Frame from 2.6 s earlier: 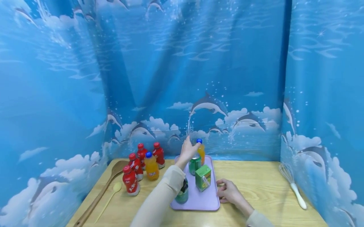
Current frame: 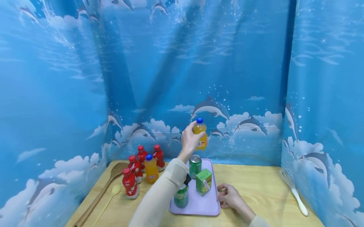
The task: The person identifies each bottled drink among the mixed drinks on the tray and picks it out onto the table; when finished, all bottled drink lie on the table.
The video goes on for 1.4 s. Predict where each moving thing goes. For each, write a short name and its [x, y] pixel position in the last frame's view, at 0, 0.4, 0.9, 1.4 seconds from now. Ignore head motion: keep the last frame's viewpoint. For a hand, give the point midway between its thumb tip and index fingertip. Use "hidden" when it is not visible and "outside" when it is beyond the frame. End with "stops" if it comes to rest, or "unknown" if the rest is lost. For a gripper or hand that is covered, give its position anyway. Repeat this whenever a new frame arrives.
orange juice bottle with blue cap: [200, 135] [187, 135] [170, 150] [155, 171]
left hand: [200, 126] [187, 126] [170, 140] [155, 162]

